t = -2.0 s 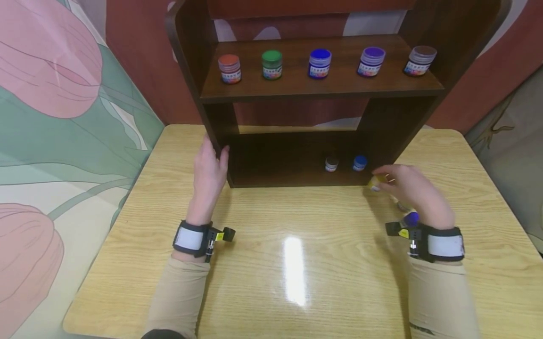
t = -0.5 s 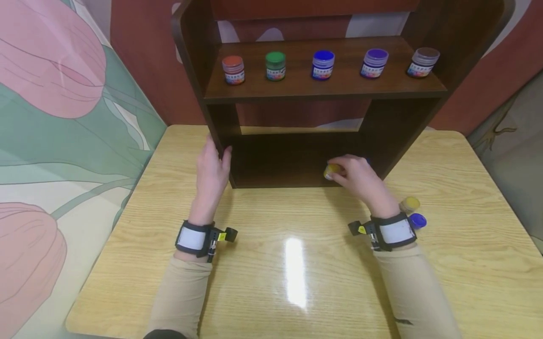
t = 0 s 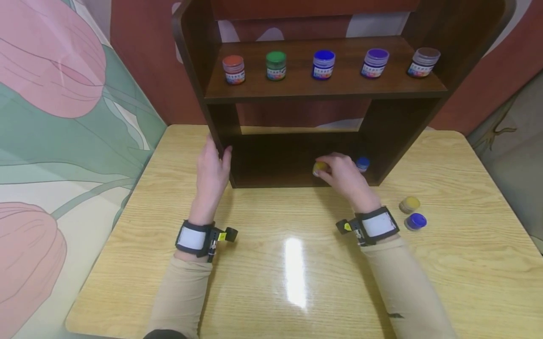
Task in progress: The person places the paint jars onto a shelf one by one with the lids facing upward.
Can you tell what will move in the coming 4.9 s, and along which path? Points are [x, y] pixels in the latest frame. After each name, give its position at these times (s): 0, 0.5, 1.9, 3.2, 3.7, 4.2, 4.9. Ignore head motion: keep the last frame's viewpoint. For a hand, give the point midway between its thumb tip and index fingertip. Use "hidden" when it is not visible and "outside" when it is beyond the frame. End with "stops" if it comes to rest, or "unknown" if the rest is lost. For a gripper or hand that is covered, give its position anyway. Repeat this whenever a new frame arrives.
small yellow-lidded paint jar: [320, 169] [307, 165] stops
right hand: [318, 167] [305, 164] [303, 163] [311, 158] [331, 169] [374, 181] [419, 188]

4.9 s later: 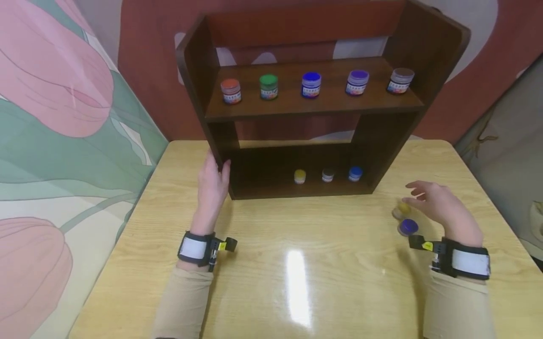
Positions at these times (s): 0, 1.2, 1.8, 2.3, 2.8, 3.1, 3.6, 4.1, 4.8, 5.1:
small yellow-lidded paint jar: [401, 210] [392, 204] [375, 195] [363, 191] [351, 187] [341, 186] [325, 183] [309, 179] [291, 174] [281, 178]
right hand: [407, 194] [391, 204] [373, 194] [361, 189] [352, 187] [342, 186] [327, 181] [308, 178] [290, 174] [280, 176]

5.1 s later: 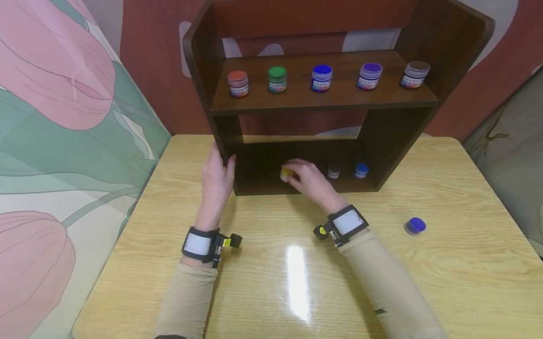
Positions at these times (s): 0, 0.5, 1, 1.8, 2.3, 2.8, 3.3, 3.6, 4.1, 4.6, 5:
small yellow-lidded paint jar: [287, 174] [281, 173] [277, 174] stops
small dark-blue-lidded paint jar: [415, 226] [415, 226] [415, 226] [415, 226] [415, 226] [415, 226] [415, 226] [415, 226] [415, 226] [414, 227] [401, 209]
right hand: [286, 173] [280, 172] [277, 174] [274, 174] [275, 174] [279, 169] [301, 175] [334, 191] [391, 203] [409, 224] [399, 212]

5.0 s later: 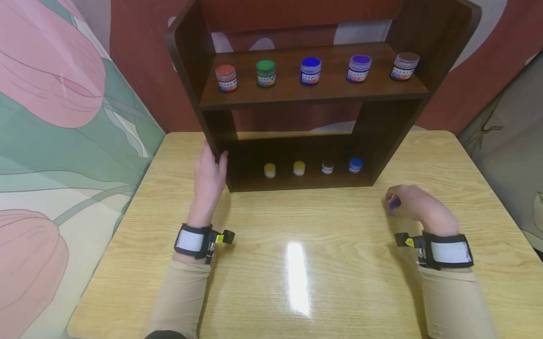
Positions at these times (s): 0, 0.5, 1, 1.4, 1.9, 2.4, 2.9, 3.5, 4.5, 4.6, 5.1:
small dark-blue-lidded paint jar: [394, 203] [375, 199] [366, 193] [359, 197] [353, 199] [353, 201] [355, 197] [354, 190] [351, 183] [348, 181] [334, 174]
right hand: [392, 207] [371, 202] [362, 196] [358, 200] [350, 202] [356, 201] [356, 198] [354, 190] [351, 181] [349, 180] [334, 173]

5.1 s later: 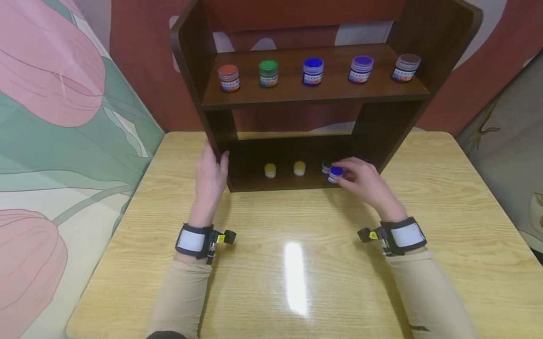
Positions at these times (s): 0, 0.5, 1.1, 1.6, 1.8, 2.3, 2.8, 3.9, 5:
small dark-blue-lidded paint jar: [335, 174] [316, 172] [292, 168] [275, 169] [269, 169] [256, 172] [248, 173] [247, 175] [243, 172]
right hand: [335, 173] [315, 170] [292, 167] [275, 167] [268, 168] [255, 171] [247, 173] stops

